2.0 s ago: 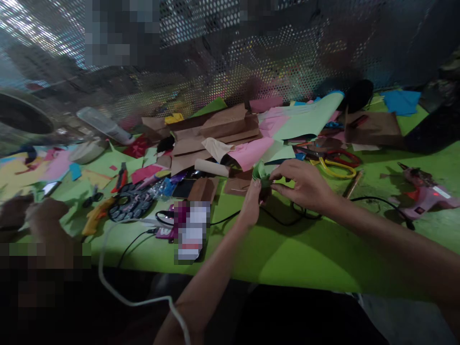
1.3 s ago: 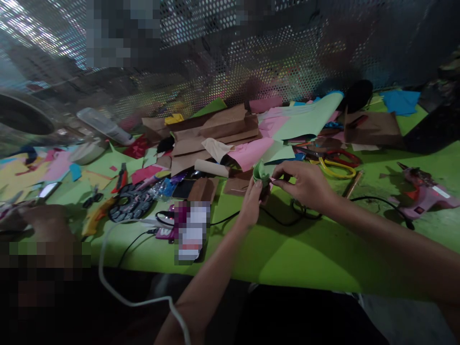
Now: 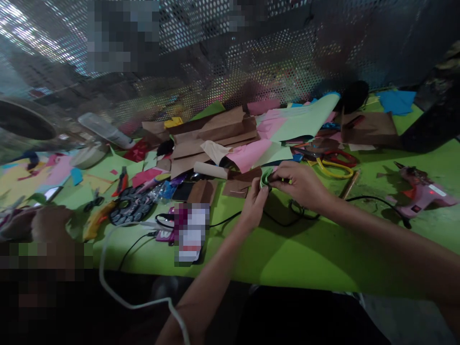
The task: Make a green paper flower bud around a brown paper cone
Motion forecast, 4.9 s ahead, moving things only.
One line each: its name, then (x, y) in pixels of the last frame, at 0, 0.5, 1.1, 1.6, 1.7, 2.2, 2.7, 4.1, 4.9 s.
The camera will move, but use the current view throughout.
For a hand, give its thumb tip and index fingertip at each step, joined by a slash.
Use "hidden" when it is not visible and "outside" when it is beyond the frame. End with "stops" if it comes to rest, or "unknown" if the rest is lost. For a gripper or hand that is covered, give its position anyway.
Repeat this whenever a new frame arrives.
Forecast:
right hand: (271, 182)/(269, 186) (274, 186)/(274, 188) (272, 181)/(270, 184) (270, 179)/(279, 184) (272, 178)/(280, 185) (270, 179)/(269, 179) (271, 182)/(271, 184) (276, 182)/(269, 187) (271, 188)/(269, 190)

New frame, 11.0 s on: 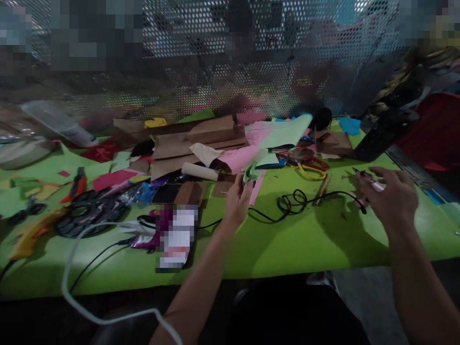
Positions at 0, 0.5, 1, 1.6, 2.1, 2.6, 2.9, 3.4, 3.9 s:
pink hot glue gun: (372, 185) (377, 186) (380, 179) (311, 176) (289, 179) stops
right hand: (360, 179)/(366, 171) (364, 187)/(388, 183) (373, 191)/(393, 179) (320, 193)/(317, 186) (292, 193)/(288, 184) (289, 193)/(282, 185) stops

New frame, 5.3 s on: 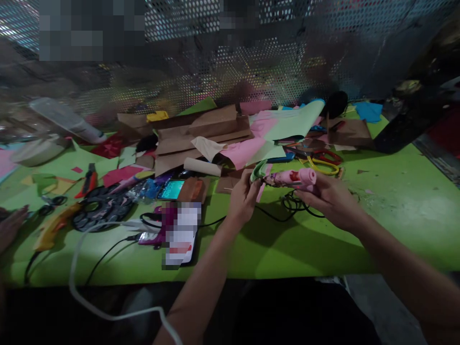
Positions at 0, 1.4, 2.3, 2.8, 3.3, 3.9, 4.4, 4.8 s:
pink hot glue gun: (295, 179) (302, 178) (363, 187) stops
right hand: (294, 191)/(288, 183) (300, 190)/(295, 183) (339, 181)/(336, 181) (262, 177)/(255, 178) (261, 175)/(258, 179) (262, 177)/(260, 182) stops

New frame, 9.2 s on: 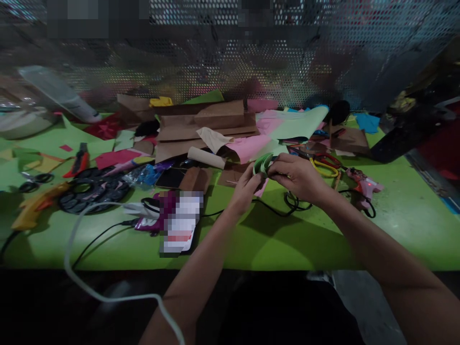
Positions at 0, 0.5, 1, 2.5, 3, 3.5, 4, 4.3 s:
left hand: (264, 173)/(266, 169) (262, 172)/(265, 163) (262, 172)/(265, 165) (263, 174)/(265, 167) (260, 173)/(260, 174) (260, 173)/(261, 170) (262, 171)/(260, 169) (255, 164)/(258, 174)
right hand: (271, 174)/(268, 180) (272, 170)/(270, 170) (270, 172)/(270, 174) (272, 174)/(269, 177) (275, 171)/(273, 173) (271, 175)/(268, 176) (271, 171)/(269, 169) (271, 171)/(267, 172)

